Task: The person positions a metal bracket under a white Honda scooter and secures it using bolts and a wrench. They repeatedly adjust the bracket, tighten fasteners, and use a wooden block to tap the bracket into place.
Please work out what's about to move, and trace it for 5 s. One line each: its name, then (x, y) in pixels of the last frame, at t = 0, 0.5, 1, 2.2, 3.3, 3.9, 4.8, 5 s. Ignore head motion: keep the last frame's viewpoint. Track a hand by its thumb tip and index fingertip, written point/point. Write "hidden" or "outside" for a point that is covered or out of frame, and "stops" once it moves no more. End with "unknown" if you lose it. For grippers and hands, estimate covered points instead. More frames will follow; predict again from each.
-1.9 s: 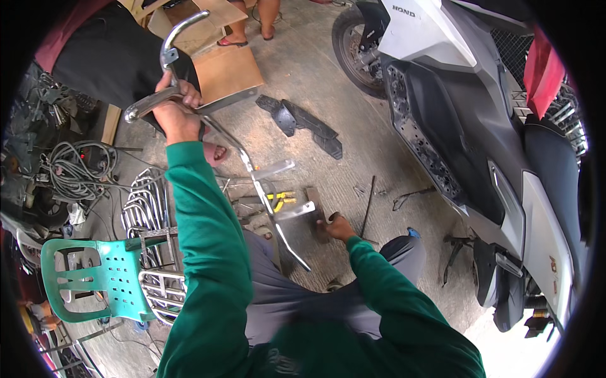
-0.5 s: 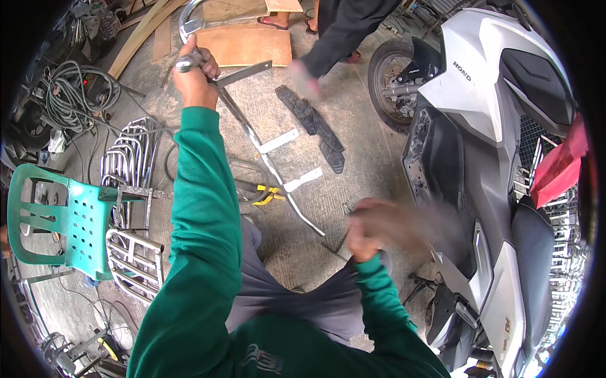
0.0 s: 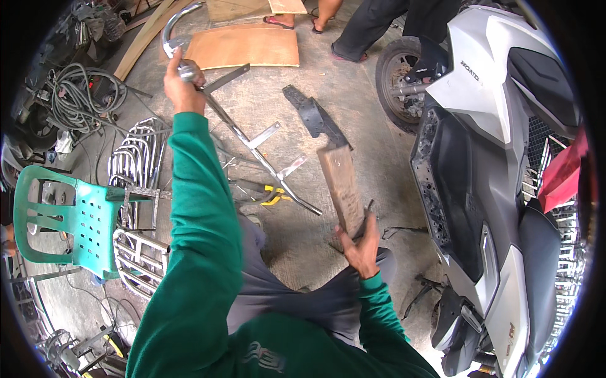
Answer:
chrome tubular bracket with flat tabs: (242, 138) (247, 147) (274, 143) (264, 166) (257, 159) (263, 179) (256, 192) (261, 189)
wooden block: (343, 189) (336, 198) (520, 246) (338, 132) (332, 206) (320, 215) stops
left hand: (179, 50)/(187, 64) (192, 44)/(200, 60) (234, 38)/(242, 54) (218, 53)/(232, 55) (185, 53)/(194, 56) (190, 91)/(201, 90) (197, 84)/(209, 87) (195, 80)/(206, 84)
right hand: (337, 227)/(359, 210) (335, 229)/(352, 213) (429, 185)/(475, 168) (345, 158)/(365, 136) (328, 225)/(339, 225) (371, 262)/(391, 236) (280, 331)/(303, 329) (297, 330)/(320, 325)

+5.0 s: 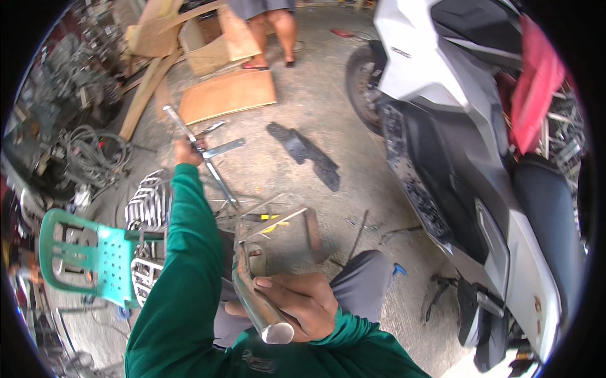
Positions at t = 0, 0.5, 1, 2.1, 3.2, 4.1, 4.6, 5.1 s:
chrome tubular bracket with flat tabs: (237, 210) (355, 180) (383, 183) (384, 168) (382, 169) (383, 169) (380, 169) (386, 169)
left hand: (184, 134)/(193, 135) (279, 91)/(287, 94) (361, 105)/(364, 106) (367, 105)/(363, 101) (381, 132)/(374, 126) (379, 130)/(370, 120) (369, 150)/(353, 143) (399, 209)/(427, 208)
right hand: (236, 300)/(245, 291) (443, 242)/(452, 243) (439, 251)/(441, 252) (411, 233)/(431, 213) (406, 237)/(426, 215) (404, 238)/(423, 218) (403, 238)/(421, 218) (412, 230)/(421, 219)

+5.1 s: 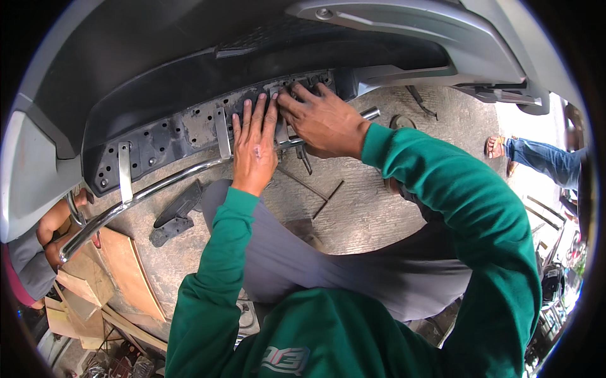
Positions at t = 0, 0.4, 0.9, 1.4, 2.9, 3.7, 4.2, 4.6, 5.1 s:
small steel bolt: hidden hidden hidden hidden (296, 82) (282, 90) stops
left hand: (265, 141)/(275, 96) (270, 146)/(282, 100) (266, 148)/(279, 104) (272, 140)/(283, 106) (272, 155)/(287, 121) (275, 141)/(285, 107) stops
right hand: (306, 134)/(292, 109) (312, 211)/(304, 199) (276, 183)/(275, 179) (305, 219)/(309, 216) (306, 83)/(303, 72) (293, 88)/(288, 80) (287, 93)/(282, 84) (295, 96)/(287, 86) (292, 95)/(283, 86)

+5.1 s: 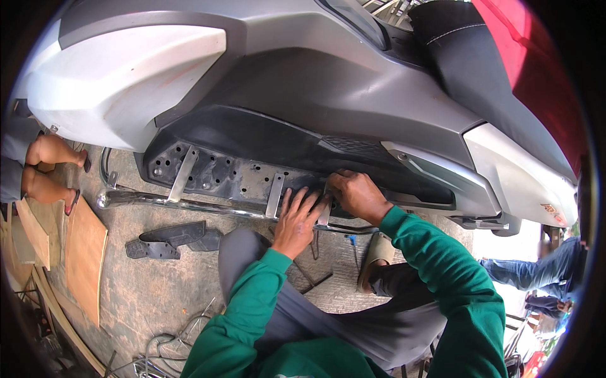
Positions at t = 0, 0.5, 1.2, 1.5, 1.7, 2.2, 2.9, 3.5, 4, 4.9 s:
left hand: (306, 220)/(327, 197) (312, 218)/(328, 196) (311, 218)/(327, 196) (311, 216)/(327, 195) (314, 215)/(328, 194) stops
right hand: (335, 192)/(332, 183) (333, 190)/(337, 183) (332, 189)/(336, 181) (330, 186)/(337, 180) (334, 186)/(340, 181) (340, 186)/(343, 179) (331, 185)/(340, 177) stops

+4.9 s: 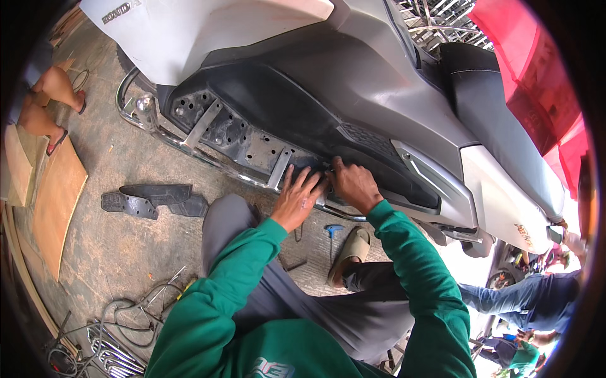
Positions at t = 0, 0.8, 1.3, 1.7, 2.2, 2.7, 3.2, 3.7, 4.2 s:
chrome tubular bracket with flat tabs: (233, 172) (231, 172) (231, 173) (216, 167) (238, 171) (215, 161) (229, 169) (227, 170) (234, 171)
left hand: (310, 196)/(325, 181) (311, 196)/(325, 180) (306, 197)/(323, 180) (295, 201)/(313, 182) (286, 192)/(301, 175) (291, 197)/(306, 183) (298, 199)/(320, 179) (296, 201)/(320, 176) (231, 201)/(231, 162)
right hand: (331, 171)/(339, 166) (333, 172)/(339, 167) (332, 173)/(334, 168) (321, 175)/(324, 170) (309, 163)/(311, 162) (313, 176)/(316, 173) (327, 172)/(334, 167) (325, 168)/(332, 169) (323, 166)/(328, 167)

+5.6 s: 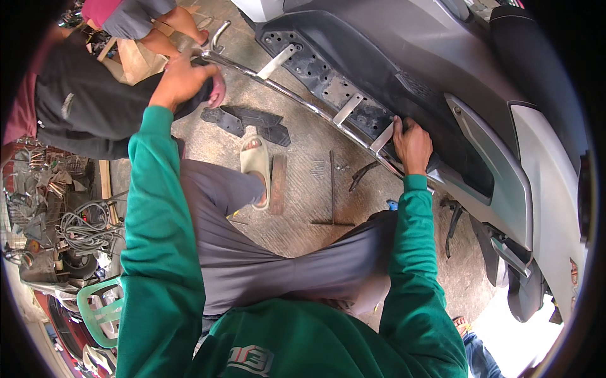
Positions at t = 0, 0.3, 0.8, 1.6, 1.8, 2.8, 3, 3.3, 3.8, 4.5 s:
left hand: (216, 70)/(200, 55) (250, 61)/(241, 54) (255, 50)/(252, 50) (281, 67)/(276, 69) (282, 68)/(276, 71) (272, 68)/(275, 70) (276, 66)/(277, 67) (278, 67)/(280, 66) (280, 67)/(279, 69) (276, 70)/(269, 68)
right hand: (397, 118)/(403, 128) (398, 119)/(406, 131) (326, 176)/(335, 176) (346, 171)/(348, 172) (344, 169)/(346, 171) (329, 169)/(330, 161) (335, 176)/(335, 177) (340, 174)/(341, 175) (322, 179)/(322, 179) (318, 84)/(320, 78)

